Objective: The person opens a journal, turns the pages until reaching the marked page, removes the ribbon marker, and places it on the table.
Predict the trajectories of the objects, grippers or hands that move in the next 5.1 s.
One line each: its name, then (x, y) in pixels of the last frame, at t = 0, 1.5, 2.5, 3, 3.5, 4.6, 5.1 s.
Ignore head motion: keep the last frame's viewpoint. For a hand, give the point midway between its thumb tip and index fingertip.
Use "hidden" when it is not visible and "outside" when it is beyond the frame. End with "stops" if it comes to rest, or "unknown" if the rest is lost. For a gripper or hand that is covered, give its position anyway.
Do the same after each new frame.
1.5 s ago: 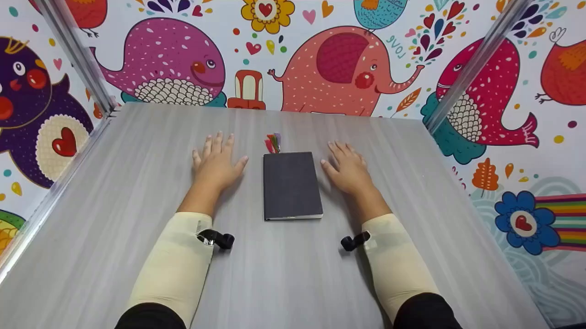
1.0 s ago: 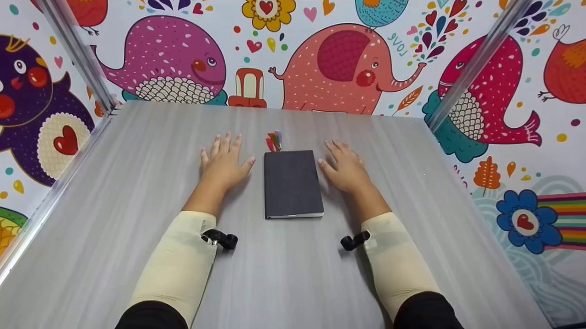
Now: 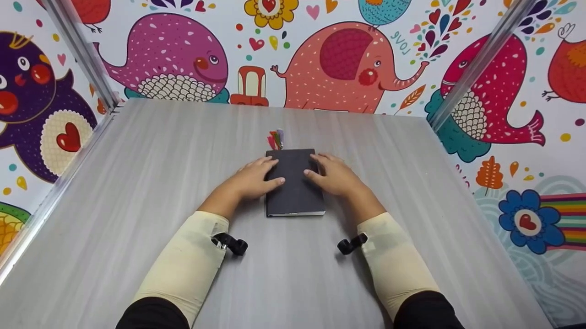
dark-covered journal: (295, 183) (293, 181) (293, 183) (284, 182) (274, 182) (269, 183) (268, 180)
left hand: (280, 173) (286, 154) (276, 149) (252, 149) (242, 159) (249, 183) unknown
right hand: (307, 167) (301, 151) (296, 155) (301, 164) (299, 181) (296, 200) (295, 197)

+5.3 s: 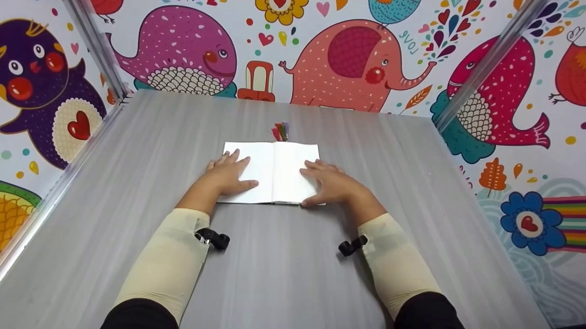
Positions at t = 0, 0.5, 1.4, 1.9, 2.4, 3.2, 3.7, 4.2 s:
left hand: (253, 173) (254, 174) (280, 176) (280, 173) (274, 160) (258, 147) (257, 156) (259, 163)
right hand: (300, 191) (303, 191) (299, 168) (297, 164) (302, 161) (304, 170) unknown

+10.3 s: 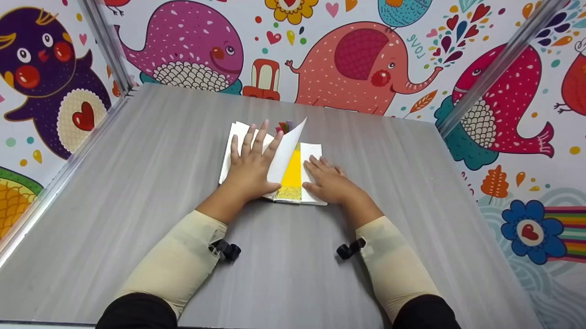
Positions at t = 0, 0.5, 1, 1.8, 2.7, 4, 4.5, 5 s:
yellow bookmark with lavender ribbon: (290, 174) (290, 174) (290, 174) (290, 174) (285, 170) (309, 173) (311, 174) (314, 171)
left hand: (281, 164) (276, 163) (269, 172) stops

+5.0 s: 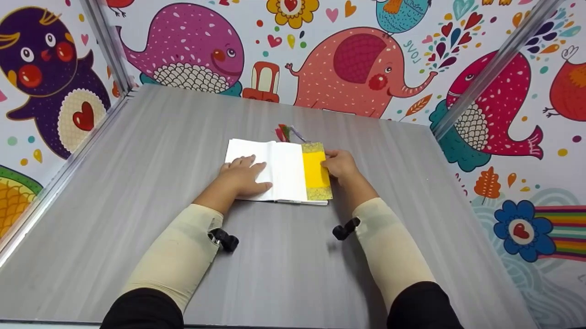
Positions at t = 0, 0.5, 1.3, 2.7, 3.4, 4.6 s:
yellow bookmark with lavender ribbon: (316, 171) (320, 169) (338, 172) (339, 176) (340, 168) (340, 168)
right hand: (322, 163) (326, 161) (345, 162) (332, 158) (300, 177) (302, 193)

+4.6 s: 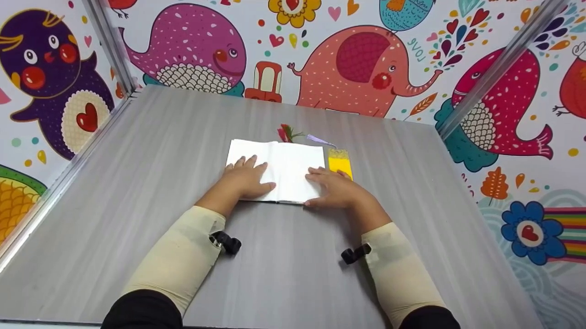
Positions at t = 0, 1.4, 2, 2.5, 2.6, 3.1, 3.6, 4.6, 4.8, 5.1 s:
left hand: (270, 177) (282, 172) (281, 159) (279, 160) (279, 161) (275, 170) (274, 177) (279, 179) (281, 180) unknown
right hand: (304, 193) (309, 164) (304, 180) unknown

